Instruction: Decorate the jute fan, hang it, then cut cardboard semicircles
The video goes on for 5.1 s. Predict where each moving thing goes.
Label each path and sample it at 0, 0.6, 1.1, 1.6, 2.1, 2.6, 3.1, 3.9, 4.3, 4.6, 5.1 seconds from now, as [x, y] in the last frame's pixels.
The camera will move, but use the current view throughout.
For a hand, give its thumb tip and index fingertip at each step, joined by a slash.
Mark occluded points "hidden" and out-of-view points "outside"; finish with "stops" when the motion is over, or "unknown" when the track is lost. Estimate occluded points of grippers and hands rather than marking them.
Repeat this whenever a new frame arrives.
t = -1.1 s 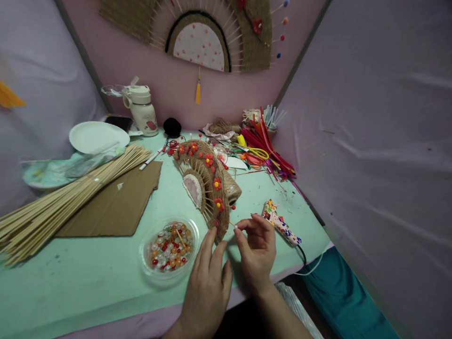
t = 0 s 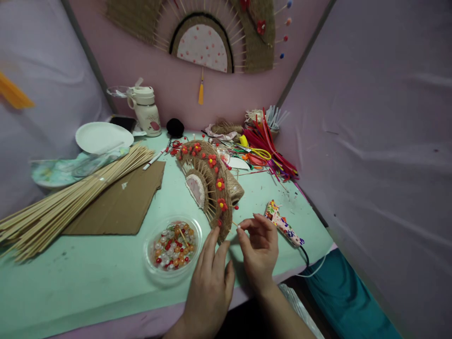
left hand: [224, 260]/[231, 242] [225, 260]/[231, 241] [225, 260]/[230, 241] [231, 235]/[232, 222] [236, 230]/[235, 222] [236, 230]/[238, 225] [236, 231]/[238, 225] [237, 232]/[236, 222] [235, 246]/[236, 229] [226, 255]/[226, 237] [221, 235]/[202, 204]
right hand: [240, 229]/[254, 216] [240, 229]/[255, 216] [240, 229]/[255, 217] [252, 233]/[257, 219] [253, 233]/[258, 219] [253, 234]/[258, 218] [253, 234]/[257, 218] [248, 232]/[257, 219] [247, 230]/[259, 220] [248, 232]/[258, 220] [241, 234]/[251, 218]

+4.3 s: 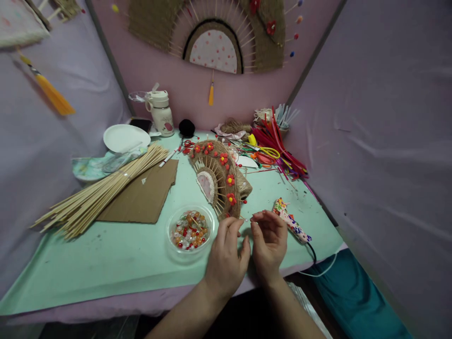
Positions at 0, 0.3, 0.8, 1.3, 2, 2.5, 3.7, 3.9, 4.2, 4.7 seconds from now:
left hand: [243, 237]/[245, 221] [235, 244]/[235, 228] [230, 227]/[213, 199] [218, 186]/[205, 176] [220, 181]/[210, 175] [217, 185]/[210, 174] [220, 186]/[215, 174] stops
right hand: [254, 223]/[266, 214] [256, 224]/[265, 214] [249, 227]/[259, 212] [254, 183]/[251, 178] [247, 185]/[249, 178] [253, 194]/[256, 184] [243, 225]/[243, 225] [244, 225]/[243, 225] [243, 224]/[243, 224] [243, 225]/[244, 218]

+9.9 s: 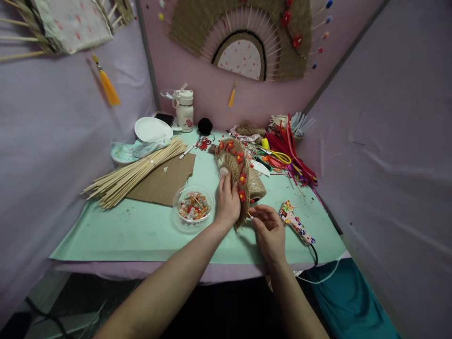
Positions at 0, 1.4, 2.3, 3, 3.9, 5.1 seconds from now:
left hand: [234, 181]/[230, 171] [234, 181]/[229, 172] [234, 185]/[227, 172] [194, 210]/[200, 207] [191, 196]/[191, 202] [233, 247]/[235, 252]
right hand: [252, 217]/[257, 208] [252, 216]/[257, 209] [265, 219]/[261, 209] [269, 221]/[262, 211] [270, 218]/[265, 211] [297, 215]/[297, 211]

